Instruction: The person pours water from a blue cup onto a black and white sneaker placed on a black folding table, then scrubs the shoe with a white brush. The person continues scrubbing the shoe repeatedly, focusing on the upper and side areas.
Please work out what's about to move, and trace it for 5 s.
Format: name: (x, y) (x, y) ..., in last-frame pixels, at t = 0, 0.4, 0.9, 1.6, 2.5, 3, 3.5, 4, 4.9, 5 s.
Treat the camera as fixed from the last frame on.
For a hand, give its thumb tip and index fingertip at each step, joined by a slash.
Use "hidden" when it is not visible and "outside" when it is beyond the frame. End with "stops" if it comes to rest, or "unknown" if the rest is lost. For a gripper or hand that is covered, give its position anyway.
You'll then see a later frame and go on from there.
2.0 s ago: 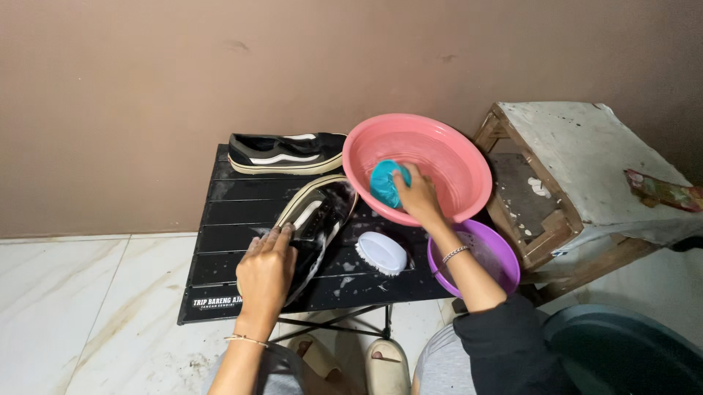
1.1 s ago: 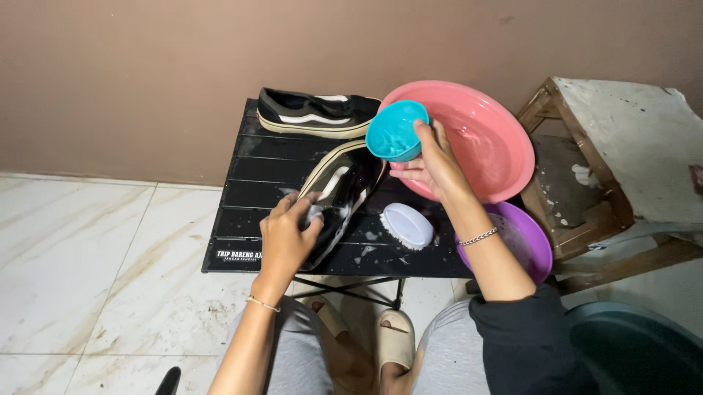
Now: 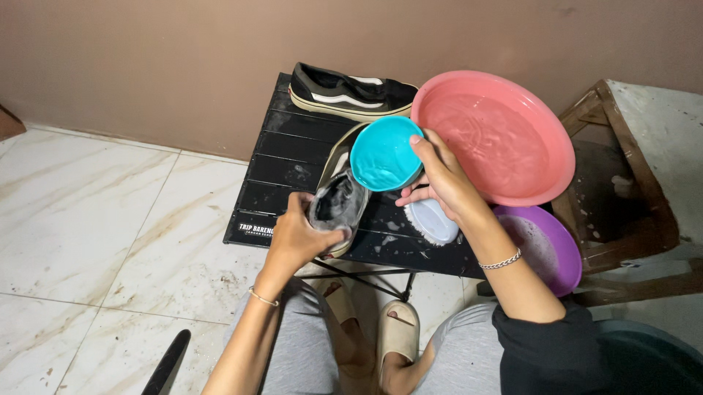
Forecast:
black and white sneaker: (342, 192) (328, 173) (311, 182) (315, 164) (358, 192) (357, 196) (335, 180) (339, 177) (361, 191) (362, 191)
blue plastic cup: (388, 154) (354, 157) (309, 157) (324, 120) (460, 132) (415, 140) (459, 134) (455, 139) (469, 106) (469, 106)
left hand: (343, 236)/(313, 203) (323, 197)/(314, 198) (298, 183)/(302, 202) (295, 186)/(305, 203) (335, 216)/(318, 196) (336, 216)/(316, 192) (297, 193)/(314, 209) (296, 187)/(321, 204) (338, 229)/(323, 220) (337, 231)/(322, 224)
right hand: (410, 134)/(408, 127) (383, 144)/(385, 120) (353, 144)/(357, 119) (345, 142)/(372, 91) (484, 124)/(489, 115) (420, 146)/(432, 109) (475, 122)/(488, 111) (460, 154)/(473, 139) (399, 195)/(404, 176) (415, 194)/(434, 183)

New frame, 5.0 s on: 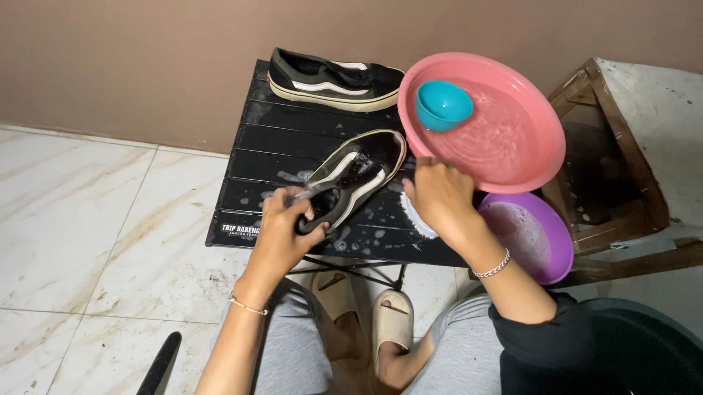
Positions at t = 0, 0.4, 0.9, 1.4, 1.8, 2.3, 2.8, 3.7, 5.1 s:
black and white sneaker: (349, 183) (346, 176) (351, 183) (352, 181) (356, 175) (348, 180) (341, 188) (331, 198) (322, 209)
white scrub brush: (418, 215) (433, 202) (517, 243) (457, 196) (395, 176) (375, 195) (375, 210) (371, 187) (362, 199)
left hand: (325, 227)/(309, 220) (351, 204)/(331, 207) (372, 214)/(371, 202) (369, 200)/(369, 205) (359, 170)/(350, 156) (344, 169)/(340, 158) (347, 168)/(345, 174) (331, 174)/(342, 172) (323, 176)/(335, 181)
right hand: (405, 183)/(424, 171) (430, 181)/(436, 176) (494, 223)/(501, 218) (438, 177)/(450, 174) (384, 179)/(393, 162) (365, 204)/(359, 170) (353, 208)/(359, 194) (357, 190)/(358, 187) (354, 206)/(362, 205)

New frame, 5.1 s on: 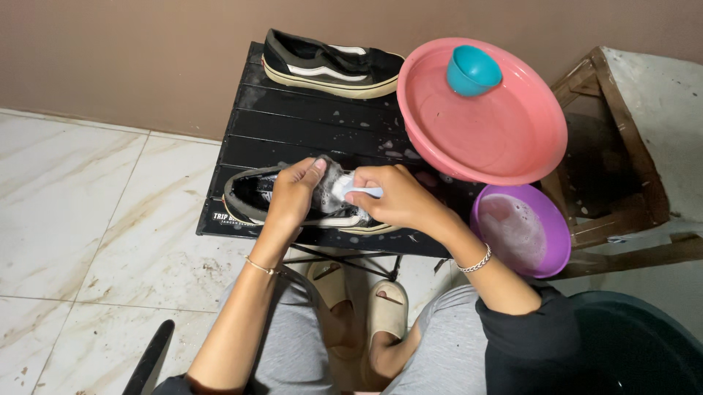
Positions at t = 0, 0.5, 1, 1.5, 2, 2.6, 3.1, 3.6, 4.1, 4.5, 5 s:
white scrub brush: (357, 190) (347, 187) (352, 178) (353, 174) (356, 185) (343, 168) (351, 172) (350, 185) (348, 190) (343, 190) (355, 197)
right hand: (349, 197)/(358, 196) (335, 191)/(342, 192) (342, 175)/(354, 180) (340, 174)/(345, 181) (346, 185)/(361, 191) (333, 166)/(348, 174) (340, 175)/(355, 181) (340, 189)/(357, 198) (339, 190)/(360, 201) (331, 200)/(353, 211) (350, 202)/(364, 206)

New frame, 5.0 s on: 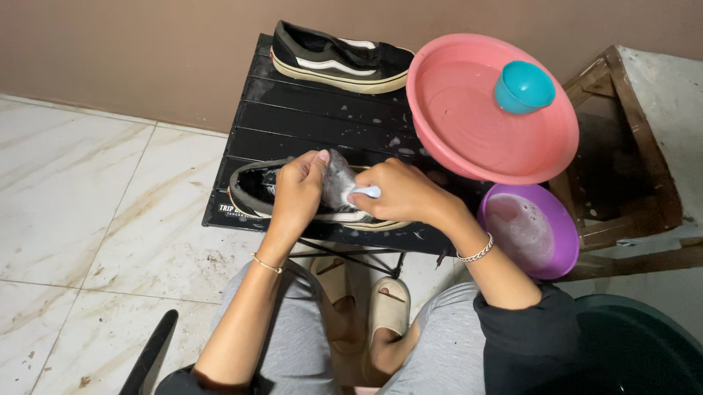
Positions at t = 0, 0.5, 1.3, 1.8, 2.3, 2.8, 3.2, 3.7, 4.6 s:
black and white sneaker: (324, 196) (325, 197) (331, 195) (344, 190) (340, 189) stops
white scrub brush: (361, 193) (353, 186) (383, 161) (420, 184) (433, 141) (380, 172) (377, 170) (380, 162) (388, 166)
left hand: (322, 157)/(332, 171) (321, 156)/(334, 170) (355, 150)/(367, 155) (362, 157)/(368, 146) (372, 143)/(368, 146) (368, 146)/(373, 153) (367, 145)/(374, 151) (367, 145)/(377, 148) (362, 139)/(365, 147)
right hand: (356, 197)/(370, 202) (339, 190)/(359, 203) (364, 180)/(373, 168) (398, 170)/(413, 177) (427, 133)/(428, 143) (370, 180)/(380, 181) (372, 177)/(384, 180) (367, 164)/(378, 169) (379, 172)/(387, 176)

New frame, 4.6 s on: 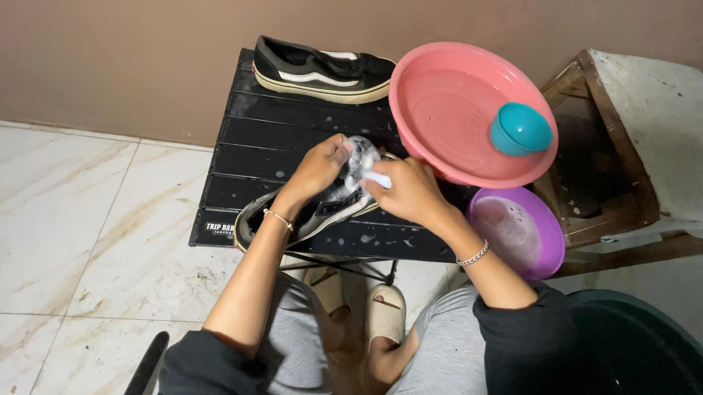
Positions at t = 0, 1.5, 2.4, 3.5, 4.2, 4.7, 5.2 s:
white scrub brush: (375, 177) (369, 159) (376, 170) (376, 166) (387, 157) (368, 178) (364, 190)
left hand: (348, 150)/(351, 158) (356, 174)/(366, 158) (349, 162)/(364, 146) (347, 154)/(362, 141) (338, 160)/(350, 154) (329, 197)/(339, 178) (308, 199)/(316, 201)
right hand: (365, 183)/(374, 186) (357, 155)/(368, 162) (369, 172)/(379, 174) (366, 168)/(378, 173) (378, 150)/(384, 157) (357, 187)/(364, 179) (359, 194)/(368, 196)

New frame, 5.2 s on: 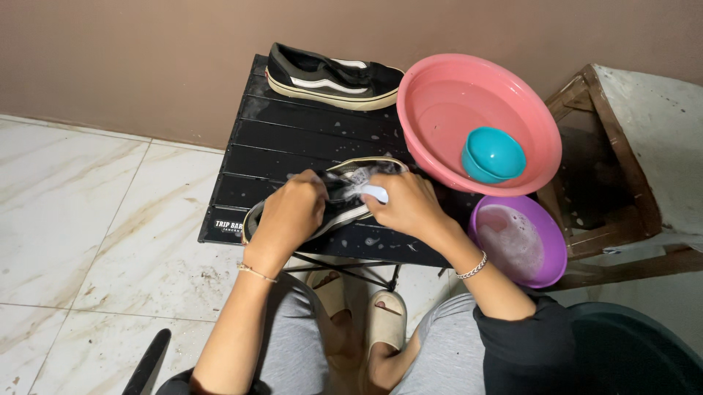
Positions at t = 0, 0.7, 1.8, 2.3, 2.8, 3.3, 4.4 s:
black and white sneaker: (333, 202) (338, 182) (360, 172) stops
white scrub brush: (371, 193) (375, 186) (369, 208) (370, 210) (371, 214) (374, 206) (377, 207)
left hand: (316, 199)/(323, 202) (323, 185)/(324, 193) (357, 173)/(359, 174) (357, 174)/(359, 173) (333, 190)/(346, 189) (344, 232)/(341, 216) (340, 228)/(348, 202)
right hand: (366, 197)/(374, 199) (358, 184)/(365, 188) (356, 218)/(365, 221) (362, 219)/(374, 221) (365, 218)/(379, 223) (361, 209)/(373, 218) (358, 218)/(376, 221)

